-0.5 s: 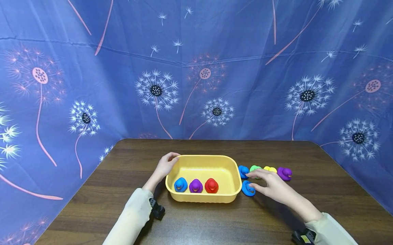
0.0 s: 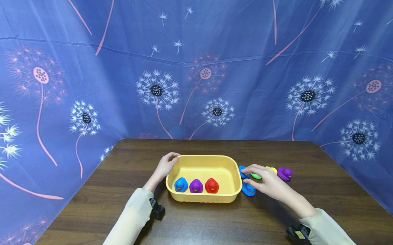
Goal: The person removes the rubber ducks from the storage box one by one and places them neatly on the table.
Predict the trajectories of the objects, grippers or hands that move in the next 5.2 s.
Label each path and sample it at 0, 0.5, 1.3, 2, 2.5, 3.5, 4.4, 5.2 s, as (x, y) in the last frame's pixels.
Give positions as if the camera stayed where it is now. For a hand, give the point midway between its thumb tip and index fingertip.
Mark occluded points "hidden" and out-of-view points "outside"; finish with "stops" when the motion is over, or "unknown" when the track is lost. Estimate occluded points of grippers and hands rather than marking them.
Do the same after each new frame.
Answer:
red rubber duck: (211, 186) (211, 186) (211, 186) (211, 186) (211, 186) (211, 186) (212, 183) (219, 178)
right hand: (248, 179) (238, 177) (221, 180) (212, 183) (213, 186) (213, 187) (215, 184) (223, 179)

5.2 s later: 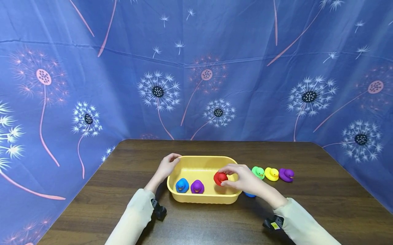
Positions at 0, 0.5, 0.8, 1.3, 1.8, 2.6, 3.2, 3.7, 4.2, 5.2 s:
red rubber duck: (220, 178) (227, 176) (232, 175) (237, 176) (243, 177) (250, 178) (259, 182) (263, 184) (264, 188) (266, 190)
right hand: (224, 180) (231, 179) (236, 178) (242, 179) (247, 180) (255, 181) (264, 184) (269, 186) (269, 189) (271, 192)

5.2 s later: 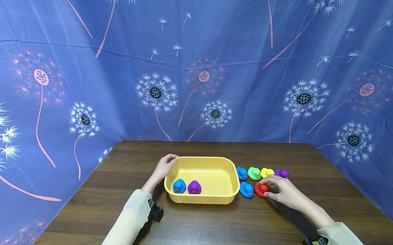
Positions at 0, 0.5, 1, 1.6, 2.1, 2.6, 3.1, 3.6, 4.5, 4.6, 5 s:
right hand: (267, 192) (267, 191) (264, 187) (257, 182) (247, 180) (233, 177) (223, 179) (213, 181) (199, 184) (198, 185) (197, 187)

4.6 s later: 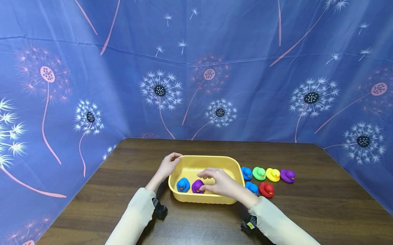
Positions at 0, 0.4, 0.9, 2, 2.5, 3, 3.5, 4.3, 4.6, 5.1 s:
purple rubber duck: (198, 186) (198, 186) (200, 188) (200, 187) (200, 186) (202, 180) (206, 176) (217, 175) (220, 176) (227, 177)
right hand: (202, 185) (201, 187) (202, 191) (202, 190) (202, 187) (205, 181) (210, 178) (220, 176) (224, 176) (231, 177)

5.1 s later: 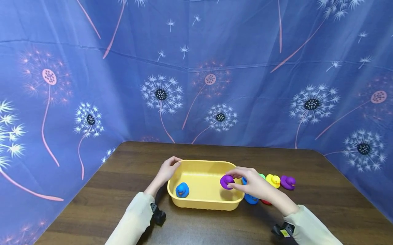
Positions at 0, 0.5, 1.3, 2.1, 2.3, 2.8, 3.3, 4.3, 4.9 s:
purple rubber duck: (227, 182) (235, 182) (244, 184) (254, 182) (258, 182) (269, 185) (274, 189) (283, 195) (284, 197)
right hand: (231, 182) (238, 182) (248, 184) (260, 184) (265, 185) (276, 187) (282, 191) (290, 197) (291, 200)

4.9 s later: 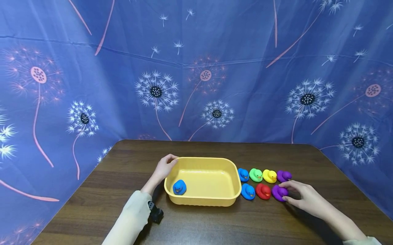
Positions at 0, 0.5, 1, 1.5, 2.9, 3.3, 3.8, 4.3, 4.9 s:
right hand: (287, 195) (286, 194) (285, 189) (274, 185) (237, 178) (226, 176) (213, 178) (200, 183) (189, 184)

